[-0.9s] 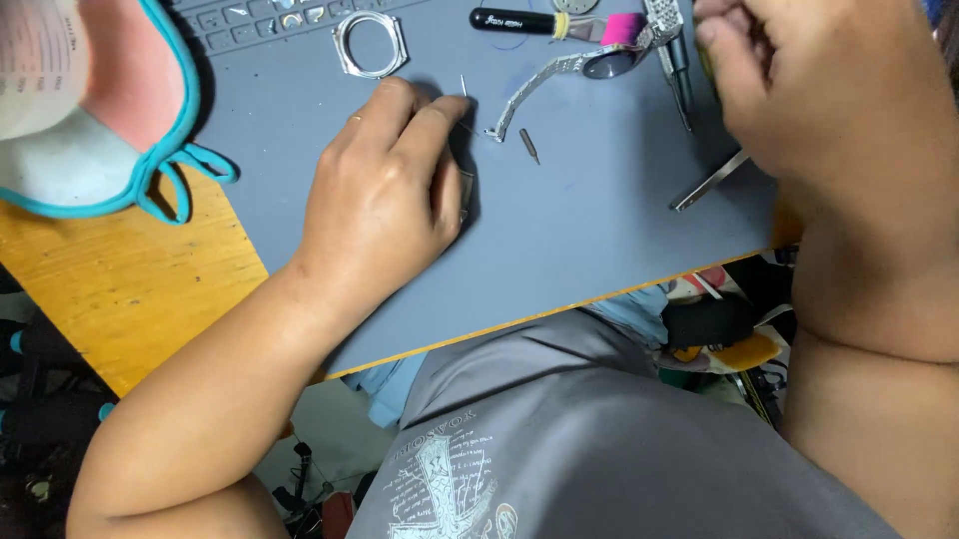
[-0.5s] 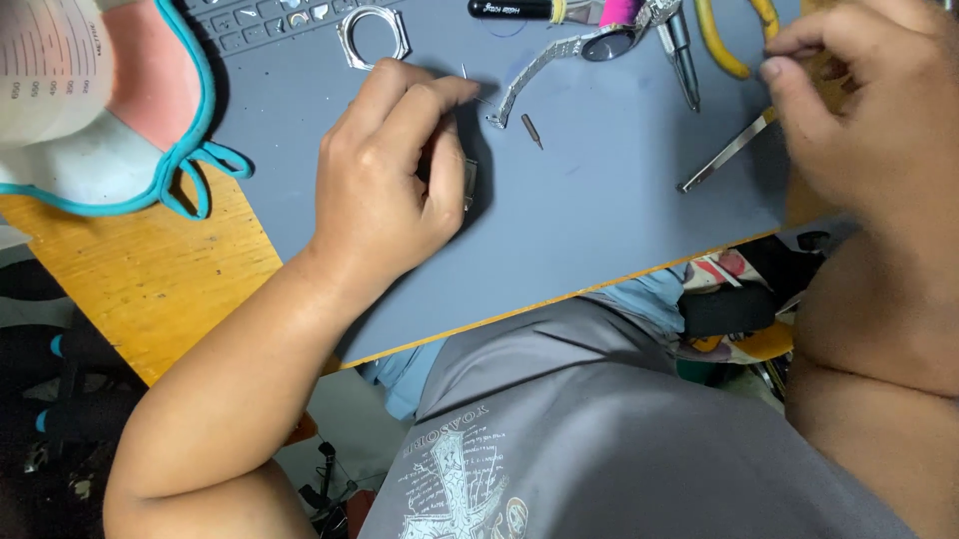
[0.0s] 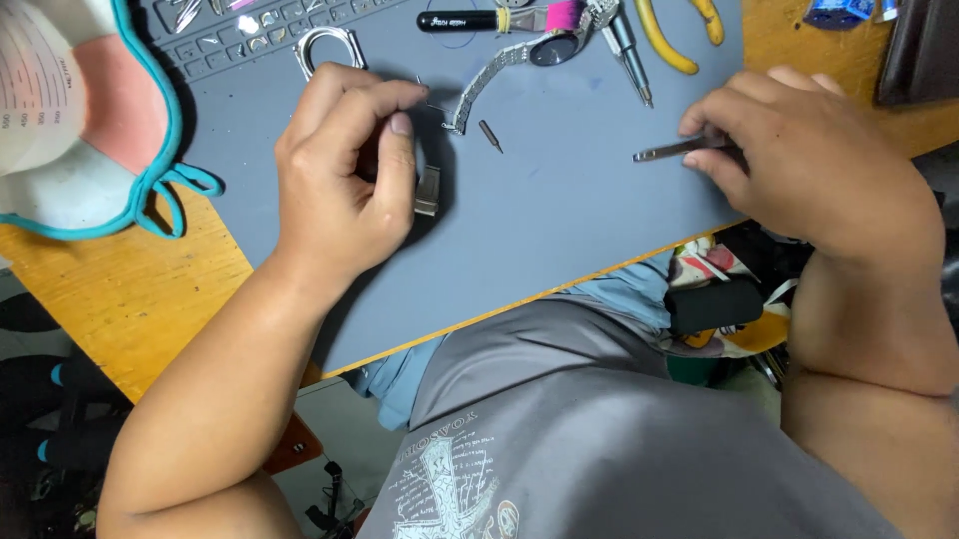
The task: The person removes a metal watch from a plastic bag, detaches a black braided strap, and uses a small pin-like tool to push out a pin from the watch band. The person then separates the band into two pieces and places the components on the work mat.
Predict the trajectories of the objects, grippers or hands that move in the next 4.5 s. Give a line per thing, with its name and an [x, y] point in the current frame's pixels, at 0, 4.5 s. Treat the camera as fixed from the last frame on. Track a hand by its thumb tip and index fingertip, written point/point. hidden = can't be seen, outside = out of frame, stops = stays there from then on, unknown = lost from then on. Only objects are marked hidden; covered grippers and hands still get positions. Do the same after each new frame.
left hand: [393, 117]/[419, 97] [452, 137]/[428, 101]
right hand: [696, 163]/[692, 132] [621, 37]/[673, 57]

